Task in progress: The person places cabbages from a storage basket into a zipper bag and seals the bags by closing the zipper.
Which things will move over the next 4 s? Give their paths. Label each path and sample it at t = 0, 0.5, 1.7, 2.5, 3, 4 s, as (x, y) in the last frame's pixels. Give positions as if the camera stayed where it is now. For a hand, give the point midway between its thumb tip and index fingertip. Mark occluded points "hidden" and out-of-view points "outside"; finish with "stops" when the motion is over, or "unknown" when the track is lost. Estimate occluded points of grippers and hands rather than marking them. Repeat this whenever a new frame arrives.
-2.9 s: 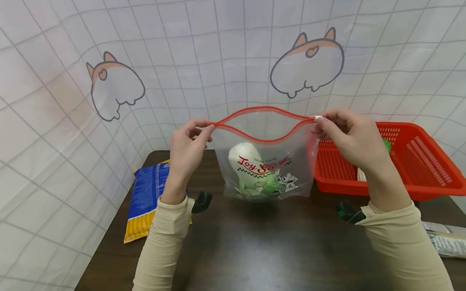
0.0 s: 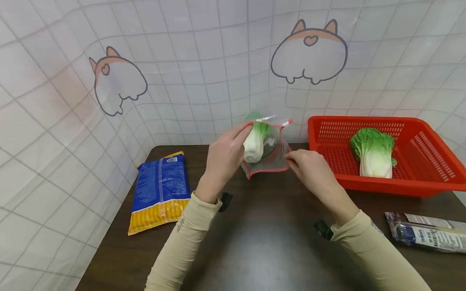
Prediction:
clear zipper bag with red seal: (265, 147) (263, 155) (267, 156) (268, 156) (262, 161) (261, 162)
green and white napa cabbage: (256, 141) (258, 157) (261, 156) (261, 157) (239, 161) (241, 162)
left hand: (245, 132) (248, 152) (259, 152) (257, 150) (261, 152) (256, 153)
right hand: (283, 159) (288, 164) (294, 161) (294, 162) (287, 165) (290, 167)

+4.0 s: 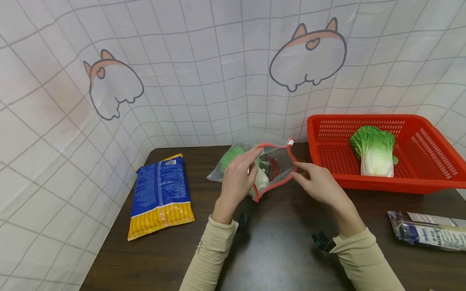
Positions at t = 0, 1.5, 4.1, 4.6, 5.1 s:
right hand: (290, 168) (353, 144) (371, 150) unknown

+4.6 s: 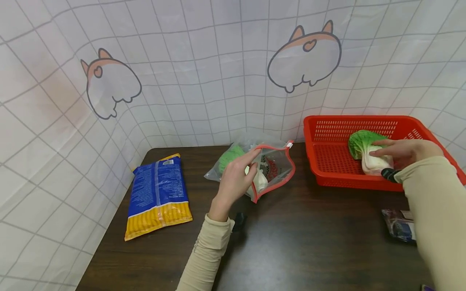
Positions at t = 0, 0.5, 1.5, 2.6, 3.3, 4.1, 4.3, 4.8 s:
clear zipper bag with red seal: (259, 165) (259, 165) (258, 165) (257, 165) (253, 164) (245, 162) (245, 162) (248, 163)
green and white napa cabbage: hidden hidden (360, 120) (325, 153) (309, 165) (292, 171) (294, 170) (299, 169)

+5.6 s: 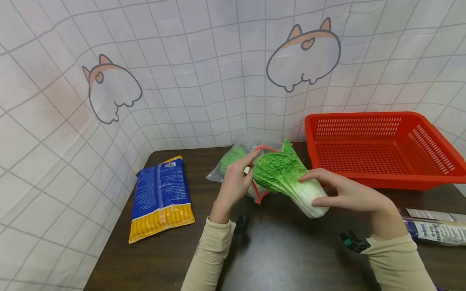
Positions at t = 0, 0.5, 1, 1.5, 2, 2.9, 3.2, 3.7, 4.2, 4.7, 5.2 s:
green and white napa cabbage: (291, 179) (293, 180) (291, 182) (284, 192) (282, 186) (280, 179) (278, 181) (275, 176) (274, 173) (270, 172) (267, 165)
right hand: (303, 191) (301, 190) (295, 195) (295, 205) (282, 191) (278, 181) (275, 189) (271, 172) (274, 169) (269, 174) (270, 164)

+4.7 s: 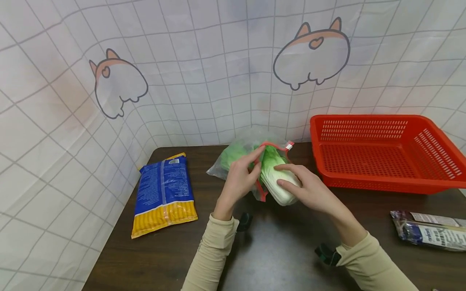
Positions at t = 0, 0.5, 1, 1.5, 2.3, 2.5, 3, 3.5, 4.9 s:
green and white napa cabbage: (275, 171) (272, 165) (271, 160) (268, 159) (268, 156) (268, 155) (264, 155) (260, 153) (258, 160)
right hand: (274, 174) (276, 163) (272, 165) (268, 167) (268, 164) (268, 163) (266, 169) (265, 166) (275, 146)

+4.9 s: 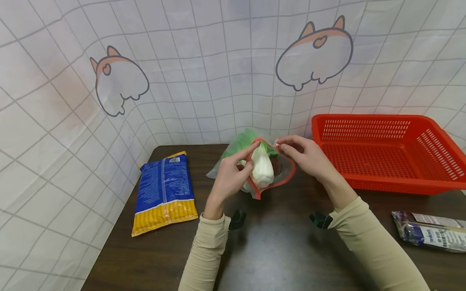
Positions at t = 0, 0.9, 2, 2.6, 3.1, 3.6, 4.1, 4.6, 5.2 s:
clear zipper bag with red seal: (255, 160) (252, 158) (254, 148) (257, 153) (260, 152) (265, 150) (262, 151) (260, 157) (264, 158)
green and white napa cabbage: (259, 159) (250, 155) (248, 135) (259, 145) (269, 156) (276, 153) (271, 156) (270, 164) (271, 165)
green and white napa cabbage: (236, 162) (247, 179) (243, 165) (242, 170) (243, 165) (246, 166) (242, 165) (240, 171) (242, 171)
left hand: (254, 152) (230, 153) (207, 134) (210, 130) (209, 131) (210, 127) (207, 124) (211, 123) (247, 111)
right hand: (276, 146) (273, 121) (288, 113) (302, 123) (309, 122) (314, 113) (309, 116) (305, 126) (303, 126)

